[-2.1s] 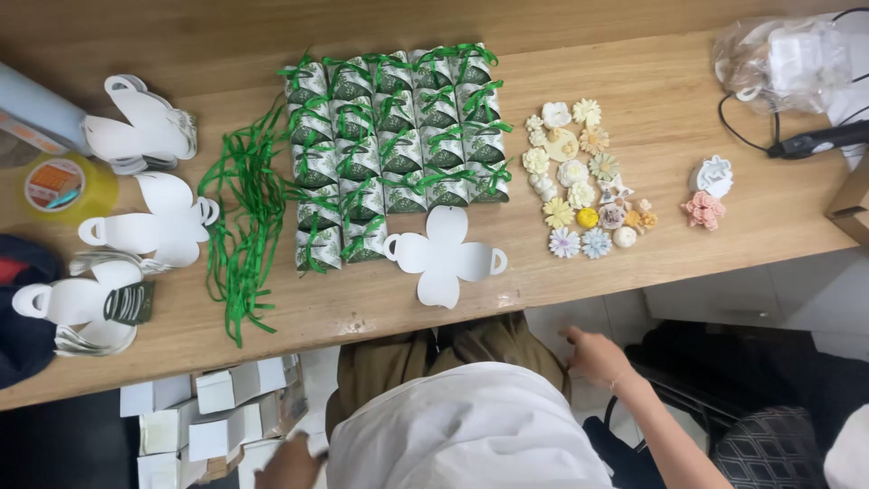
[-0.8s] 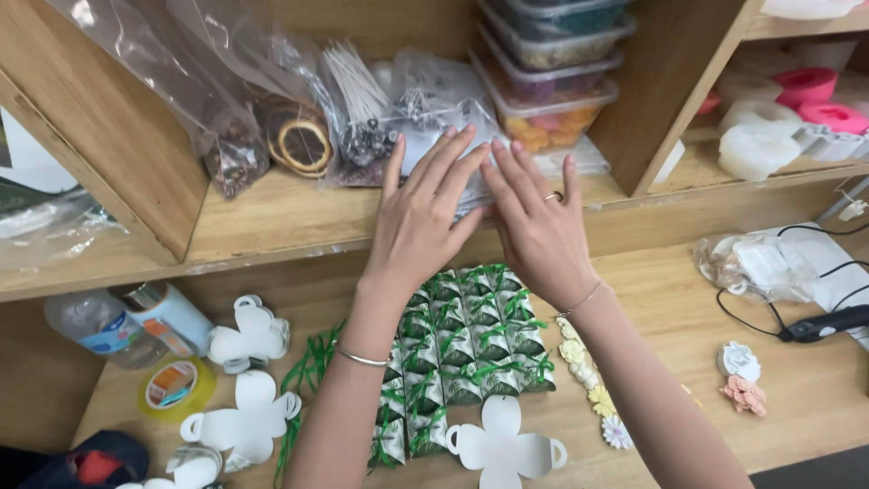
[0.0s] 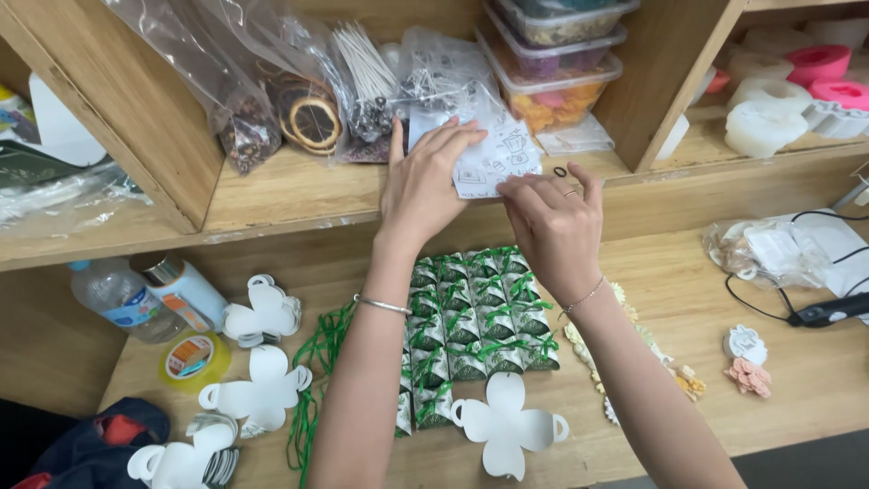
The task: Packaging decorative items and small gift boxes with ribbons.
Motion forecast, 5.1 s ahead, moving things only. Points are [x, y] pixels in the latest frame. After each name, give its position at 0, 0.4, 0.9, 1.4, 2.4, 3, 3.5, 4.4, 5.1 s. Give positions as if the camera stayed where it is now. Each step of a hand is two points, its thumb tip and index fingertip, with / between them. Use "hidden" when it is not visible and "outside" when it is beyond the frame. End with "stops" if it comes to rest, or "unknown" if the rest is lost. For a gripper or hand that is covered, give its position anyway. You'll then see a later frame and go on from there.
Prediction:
translucent printed plastic bag: [486, 152] [578, 238] [464, 351] [486, 404] [512, 371] [527, 386] [516, 423] [484, 421] [481, 424]
left hand: [485, 186]/[481, 138] [477, 222]/[433, 166] [460, 348]/[459, 337] [493, 413]/[491, 399] [534, 409]/[525, 395] [534, 414]/[526, 410] [534, 475]/[507, 384] [494, 455]/[469, 382] [487, 457]/[471, 389]
right hand: [507, 198]/[504, 191] [602, 281]/[614, 273] [521, 365]/[534, 335] [500, 382]/[489, 369] [532, 389]/[535, 378] [521, 426]/[514, 414] [507, 438]/[509, 426] [587, 335]/[602, 322] [575, 343]/[593, 331]

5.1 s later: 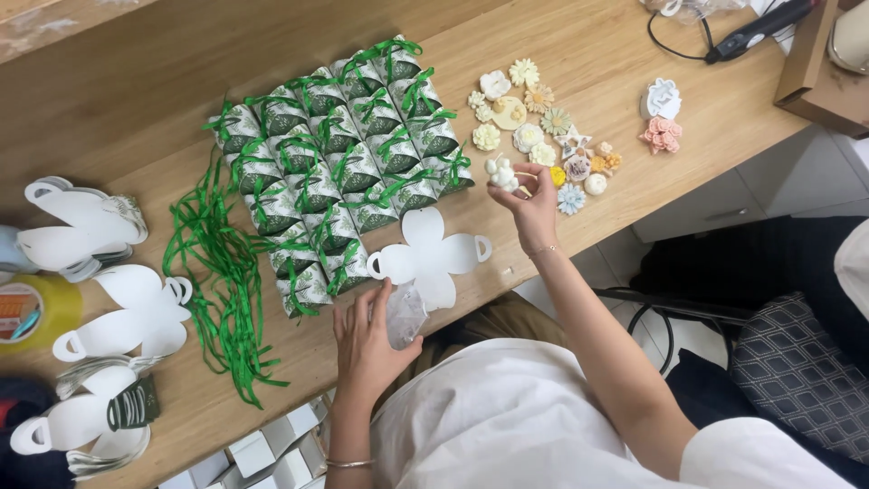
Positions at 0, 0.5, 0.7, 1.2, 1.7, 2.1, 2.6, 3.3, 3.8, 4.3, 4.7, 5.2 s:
translucent printed plastic bag: [405, 314] [390, 339] [389, 341] [391, 343] [389, 344] [392, 343] [395, 343] [392, 342] [393, 308] [401, 305] [406, 301] [409, 286]
small white bear figurine: [502, 175] [460, 216] [453, 227] [444, 234] [433, 233] [428, 237] [433, 240] [441, 235] [433, 261] [427, 272] [432, 278] [431, 268]
left hand: [419, 340]/[385, 279] [404, 364]/[369, 305] [403, 366]/[366, 307] [404, 365]/[371, 309] [403, 367]/[369, 313] [408, 367]/[374, 313] [409, 368]/[378, 313] [409, 367]/[372, 311] [423, 341]/[345, 270] [417, 344]/[364, 265] [419, 348]/[380, 260] [446, 334]/[362, 254]
right hand: [495, 188]/[514, 169] [468, 211]/[457, 196] [462, 216]/[447, 202] [456, 222]/[436, 202] [444, 236]/[431, 196] [442, 249]/[424, 202] [443, 260]/[432, 202] [463, 237]/[444, 205] [441, 270]/[427, 240] [429, 290]/[428, 255] [433, 297]/[432, 261] [446, 280]/[438, 248]

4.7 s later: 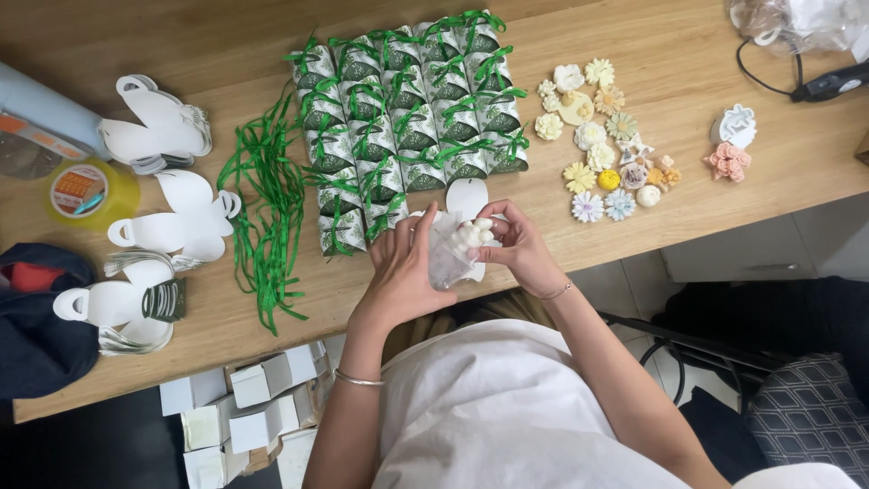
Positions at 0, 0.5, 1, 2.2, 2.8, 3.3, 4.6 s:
small white bear figurine: [477, 234] [477, 226] [468, 225] [452, 228] [446, 225] [439, 231] [421, 230]
left hand: [450, 298]/[432, 205] [479, 289]/[417, 195] [431, 249]/[426, 226] [446, 250]/[441, 225] [449, 251]/[436, 224] [449, 249]/[437, 220] [438, 225]/[437, 215]
right hand: [473, 253]/[479, 219] [488, 240]/[486, 210] [484, 238]/[474, 204] [498, 214]/[475, 210] [502, 217]/[476, 214] [500, 214]/[472, 212] [493, 237]/[501, 213]

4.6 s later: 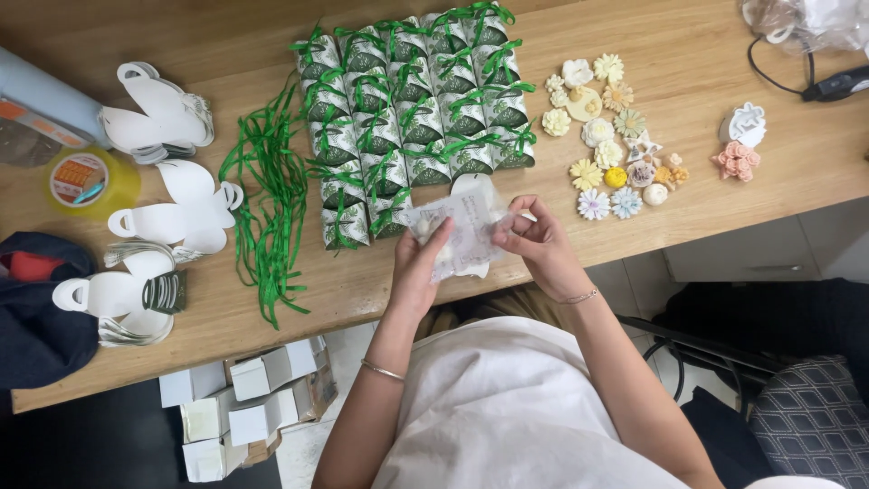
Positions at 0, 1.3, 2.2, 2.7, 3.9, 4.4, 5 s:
translucent printed plastic bag: [455, 234] [474, 243] [482, 254] [484, 250] [477, 245] [464, 253] [463, 264]
small white bear figurine: [428, 228] hidden [484, 274] [481, 266] hidden hidden [464, 266]
left hand: [444, 224]/[443, 214] [473, 259]/[446, 202] [489, 280]/[454, 201] [490, 273]/[482, 234] [459, 245]/[454, 226] [447, 245]/[446, 241] [438, 252]/[437, 242]
right hand: [500, 237]/[509, 213] [495, 245]/[494, 222] [506, 226]/[502, 227] [511, 222]/[506, 213] [501, 220]/[506, 200] [498, 247]/[501, 203] [470, 278]/[459, 252]

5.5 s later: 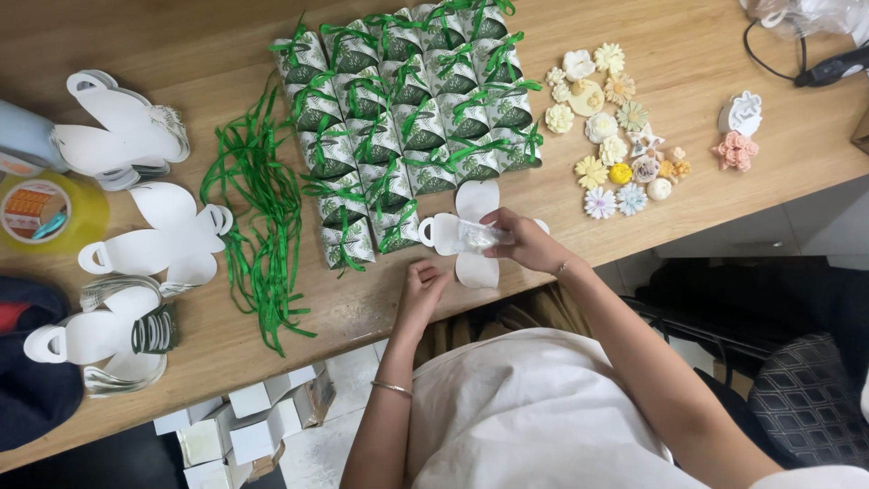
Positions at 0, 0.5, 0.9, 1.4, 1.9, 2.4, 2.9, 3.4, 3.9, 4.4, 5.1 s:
translucent printed plastic bag: [482, 236] [463, 236] [468, 233] [469, 234] [475, 234] [480, 230] [484, 231] [484, 227] [493, 229] [494, 223] [481, 233]
small white bear figurine: [478, 238] [465, 238] [468, 233] [469, 236] [476, 234] [483, 232] [485, 232] [486, 229] [493, 230] [494, 224] [481, 234]
white and green petal-flap folding box: [477, 234] [476, 234] [477, 233] [482, 230] [482, 229] [483, 229] [488, 228] [489, 221] [499, 221] [496, 216] [487, 226]
left hand: [448, 273]/[429, 263] [461, 258]/[445, 247] [446, 250]/[441, 244] [477, 246]/[444, 222] [474, 236]/[444, 232] [476, 233]/[442, 226] [477, 233]/[446, 228] [480, 230]/[450, 232] [484, 232]/[454, 235] [485, 227]/[456, 227] [472, 234]/[451, 232]
right hand: [484, 252]/[482, 223] [476, 250]/[474, 228] [478, 244]/[476, 215] [479, 240]/[480, 228] [479, 239]/[481, 226] [519, 219]/[524, 204] [514, 237]/[526, 226] [508, 238]/[518, 234] [506, 244]/[516, 229] [512, 245]/[516, 235] [504, 241]/[512, 225]

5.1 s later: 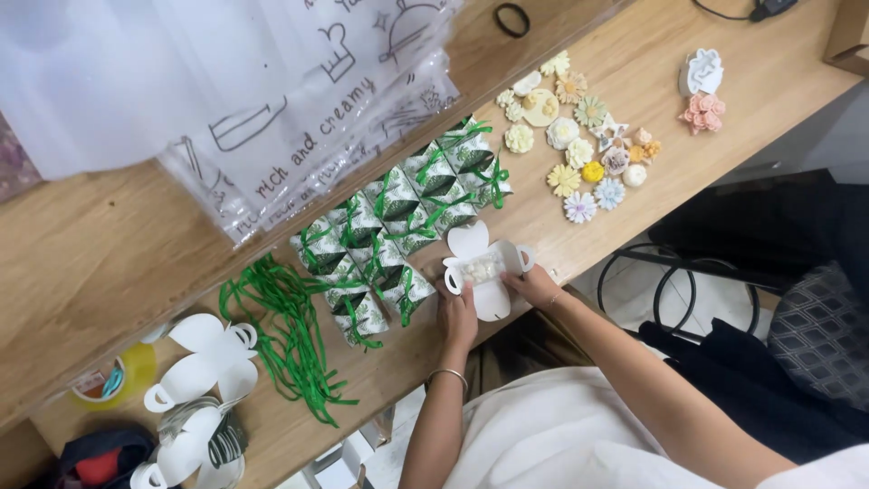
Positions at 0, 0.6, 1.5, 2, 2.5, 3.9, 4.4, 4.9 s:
white and green petal-flap folding box: [481, 269] [480, 264] [469, 286] [459, 296] [461, 320] [478, 321] stops
left hand: [469, 277]/[448, 277] [470, 280]/[442, 277] [471, 311]/[456, 309] [459, 311]/[451, 310] [470, 337]/[440, 331] [474, 353]/[468, 328] [473, 339]/[465, 329] [473, 332]/[461, 329]
right hand: [503, 273]/[507, 252] [503, 268]/[508, 253] [485, 318]/[480, 293] [485, 332]/[476, 303] [486, 319]/[484, 312] [478, 317]/[476, 308] [483, 333]/[475, 316] [517, 304]/[521, 272]

